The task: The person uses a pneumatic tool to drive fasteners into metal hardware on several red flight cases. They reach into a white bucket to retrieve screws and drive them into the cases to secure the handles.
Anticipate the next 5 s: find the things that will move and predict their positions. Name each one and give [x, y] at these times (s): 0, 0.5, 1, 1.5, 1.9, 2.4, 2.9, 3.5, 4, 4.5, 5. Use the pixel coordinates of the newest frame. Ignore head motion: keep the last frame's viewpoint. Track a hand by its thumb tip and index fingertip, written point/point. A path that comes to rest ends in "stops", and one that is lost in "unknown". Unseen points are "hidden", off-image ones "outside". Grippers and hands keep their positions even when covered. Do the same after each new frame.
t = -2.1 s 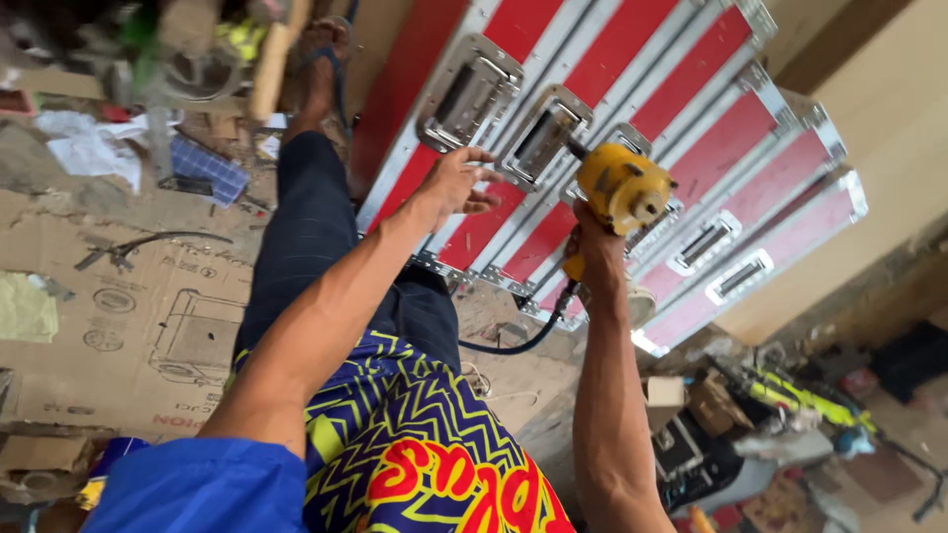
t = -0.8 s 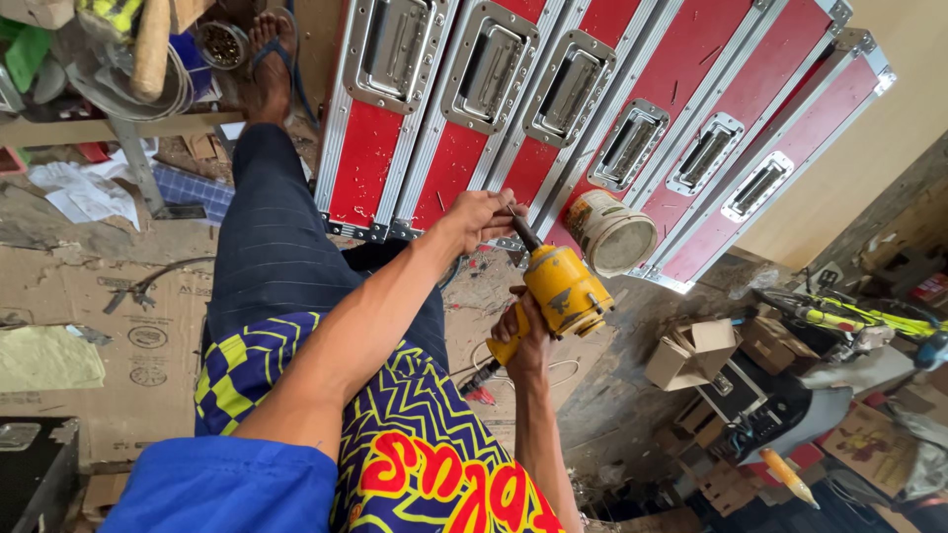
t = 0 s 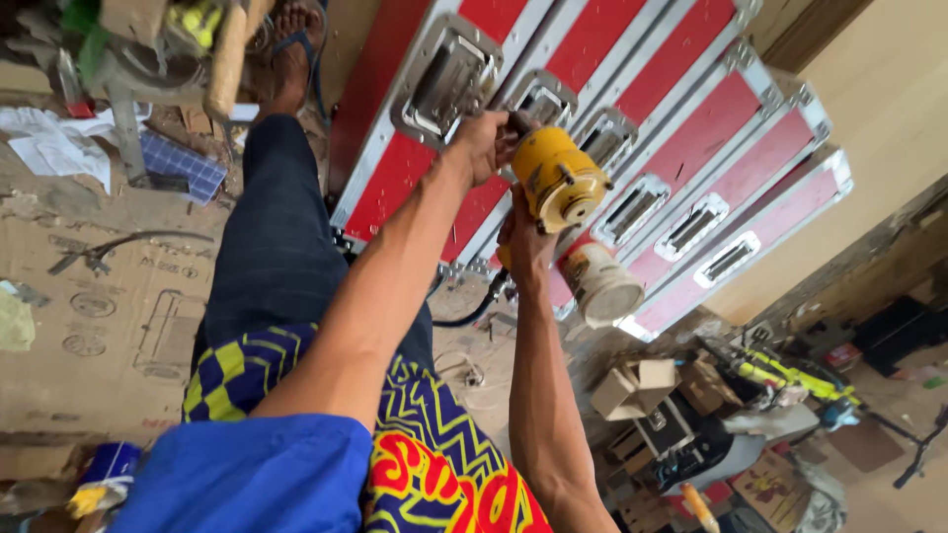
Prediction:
yellow pneumatic rivet gun: [554, 176] [557, 145] [567, 137] [469, 349] [417, 386] [462, 365] [511, 321] [559, 209] [559, 191] [556, 187] [533, 154]
left hand: [517, 108]/[537, 114] [446, 170]/[455, 179] [370, 158]/[384, 157] [583, 298]/[586, 289] [573, 267]/[571, 259] [601, 293]/[606, 287] [469, 122]/[457, 121] [503, 125]/[489, 118] [494, 112]/[495, 114] [500, 122]/[500, 104] [376, 170]/[374, 155]
right hand: [518, 192]/[514, 197] [518, 169]/[524, 178] [520, 161]/[520, 175] [445, 350]/[443, 358] [399, 380]/[384, 378] [440, 366]/[428, 367] [484, 334]/[471, 331] [521, 223]/[509, 224] [522, 206]/[511, 208] [516, 203]/[512, 209] [491, 183]/[497, 193]

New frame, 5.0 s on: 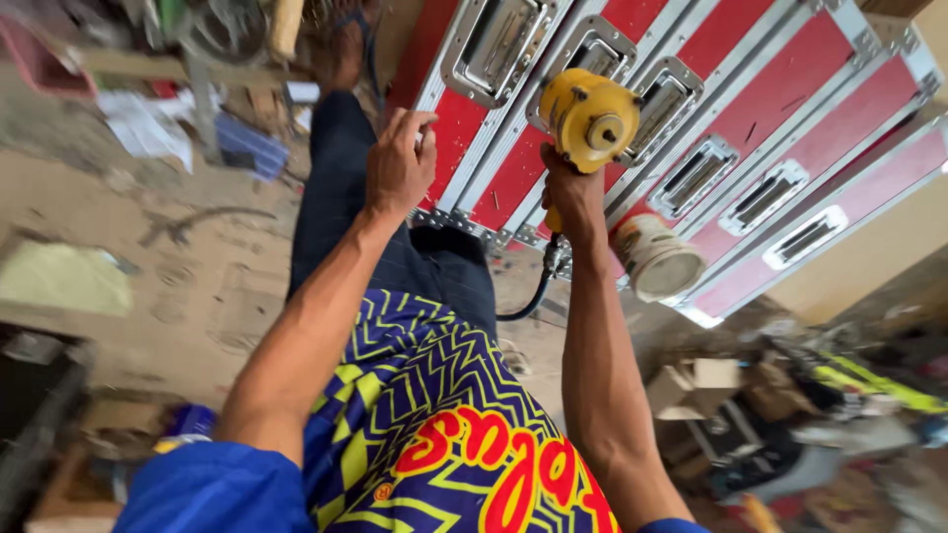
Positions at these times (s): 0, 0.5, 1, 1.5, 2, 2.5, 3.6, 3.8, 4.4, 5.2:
yellow pneumatic rivet gun: [588, 118] [563, 226] [470, 390] [490, 346] [525, 338] [575, 327] [550, 356] [558, 346] [557, 339] [545, 341]
handful of metal rivets: hidden hidden hidden hidden [657, 272] [538, 230] [636, 259] [637, 258] [650, 253] [641, 270]
left hand: [430, 135]/[429, 119] [526, 158]/[530, 150] [628, 243]/[623, 237] [645, 262]/[636, 263] [665, 276]/[661, 274] [559, 220]/[550, 233] [656, 253]/[649, 264] [655, 253]/[650, 268] [647, 264]/[648, 263] [655, 271]/[647, 274]
right hand: [543, 149]/[550, 160] [536, 240]/[537, 225] [464, 355]/[462, 355] [473, 343]/[469, 341] [499, 338]/[491, 338] [541, 330]/[532, 319] [522, 349]/[513, 346] [530, 342]/[520, 334] [531, 334]/[523, 330] [519, 337]/[511, 331]

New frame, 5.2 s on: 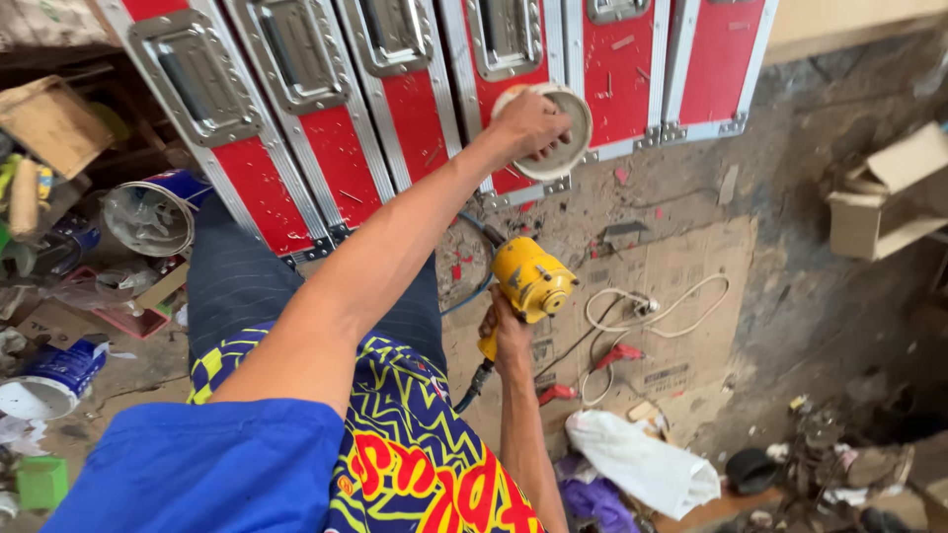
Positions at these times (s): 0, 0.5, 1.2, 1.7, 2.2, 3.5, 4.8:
yellow pneumatic rivet gun: [529, 278] [536, 312] [538, 283] [573, 296] [578, 270] [504, 151] [301, 122]
handful of metal rivets: [554, 139] [555, 131] [556, 120] [536, 145] [485, 172] hidden hidden
left hand: [565, 129]/[568, 138] [554, 130]/[552, 135] [562, 130]/[557, 130] [551, 121]/[551, 133] [495, 156]/[501, 165] [441, 81]/[440, 94] [197, 52]/[210, 70]
right hand: [495, 292]/[490, 292] [502, 320]/[497, 318] [503, 295]/[499, 296] [528, 305]/[523, 288] [532, 282]/[523, 265] [473, 185]/[468, 179] [306, 159]/[300, 139]

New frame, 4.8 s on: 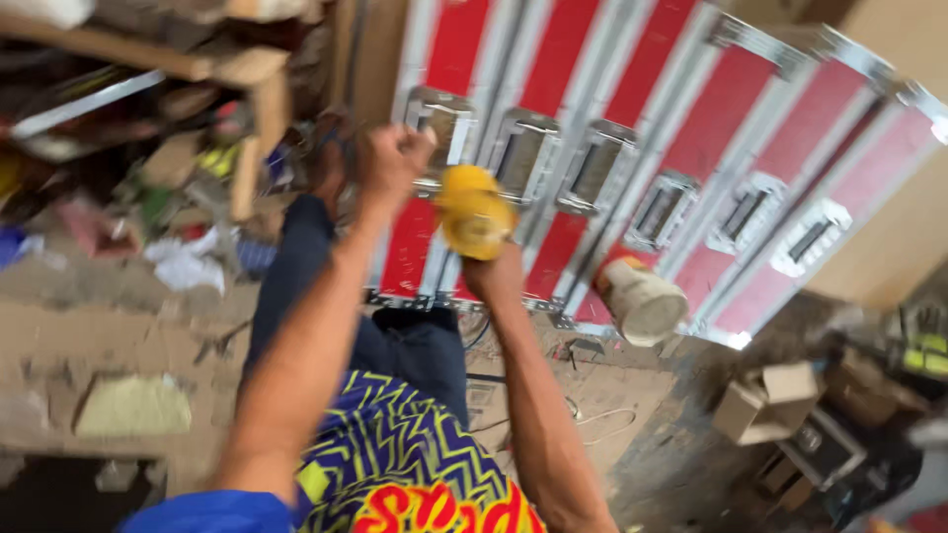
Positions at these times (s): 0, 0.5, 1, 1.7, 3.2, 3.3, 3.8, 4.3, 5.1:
yellow pneumatic rivet gun: [474, 212] [436, 201] [428, 202] [503, 206] [531, 329] [533, 337] [522, 349] [522, 332] [516, 203]
left hand: [436, 126]/[427, 136] [575, 201]/[578, 195] [575, 206]/[579, 194] [612, 278]/[608, 269] [462, 235]/[461, 242] [466, 238]/[463, 251] [471, 256]/[473, 269] [460, 253]/[458, 260] [470, 191]/[471, 205]
right hand: [461, 241]/[465, 223] [435, 227]/[463, 209] [422, 236]/[444, 221] [475, 253]/[489, 247] [489, 339]/[487, 335] [489, 346]/[484, 341] [480, 353]/[472, 346] [482, 345]/[473, 343] [478, 220]/[483, 231]

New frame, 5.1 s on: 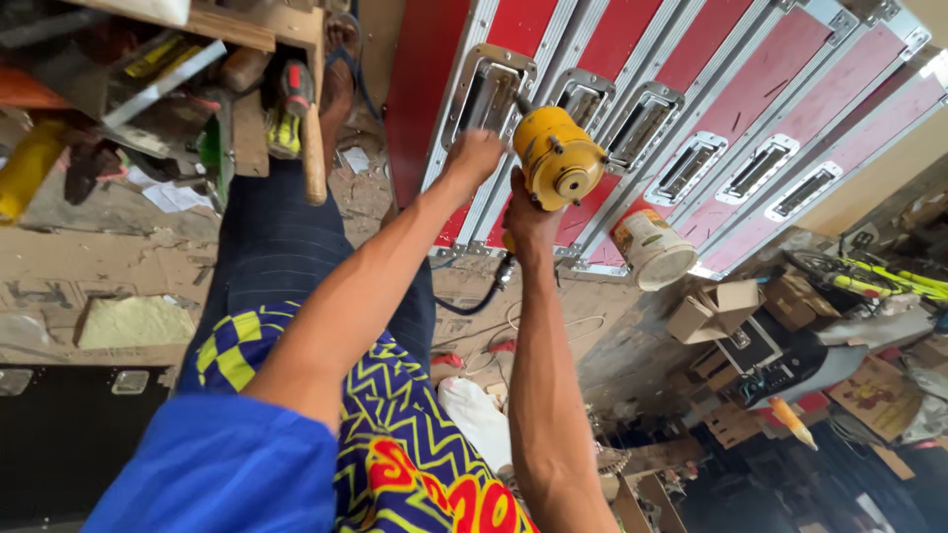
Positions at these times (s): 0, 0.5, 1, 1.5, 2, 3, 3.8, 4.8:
yellow pneumatic rivet gun: [555, 157] [564, 152] [534, 259] [524, 285] [526, 282] [494, 182] [489, 166] [535, 267]
left hand: [505, 137]/[504, 152] [445, 143]/[446, 145] [455, 165]/[456, 168] [463, 201]/[472, 199] [466, 203]/[476, 200] [456, 127]/[459, 130] [414, 136]/[426, 132] [460, 145]/[458, 146]
right hand: [517, 173]/[519, 183] [520, 166]/[526, 174] [499, 264]/[495, 273] [487, 291]/[475, 282] [490, 291]/[477, 282] [459, 193]/[460, 204] [461, 180]/[473, 156] [499, 275]/[489, 269]

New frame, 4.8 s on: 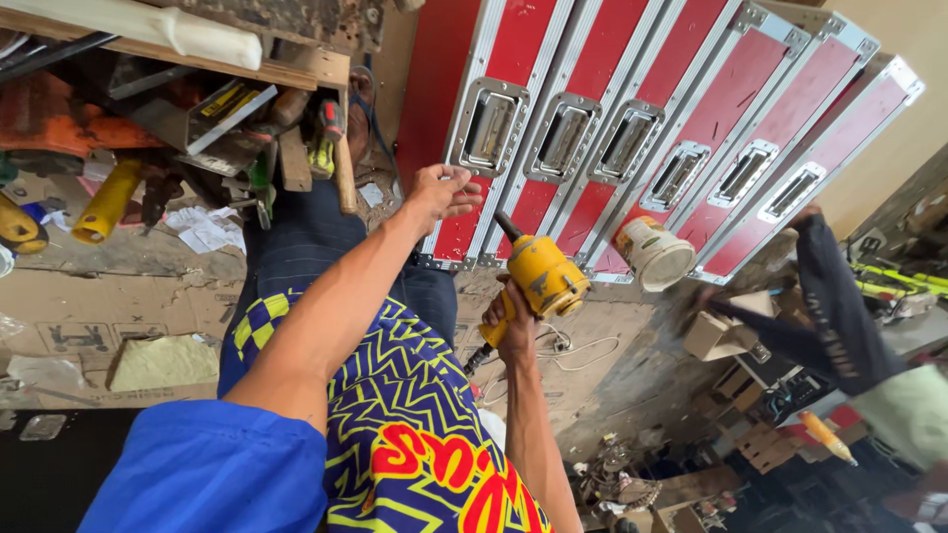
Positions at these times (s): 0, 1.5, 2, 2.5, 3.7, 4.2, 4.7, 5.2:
yellow pneumatic rivet gun: [544, 275] [515, 170] [503, 154] [549, 150] [462, 417] [483, 408] [529, 388] [584, 301]
left hand: [468, 172]/[466, 173] [471, 121]/[482, 114] [441, 163]/[449, 163] [435, 152]/[439, 156] [380, 317]/[370, 307] [426, 298]/[414, 288] [473, 298]/[464, 291] [468, 341]/[463, 332]
right hand: [511, 285]/[501, 281] [481, 182]/[487, 190] [481, 172]/[490, 163] [509, 172]/[514, 162] [443, 416]/[445, 410] [459, 409]/[461, 398] [513, 385]/[508, 381] [565, 307]/[578, 297]

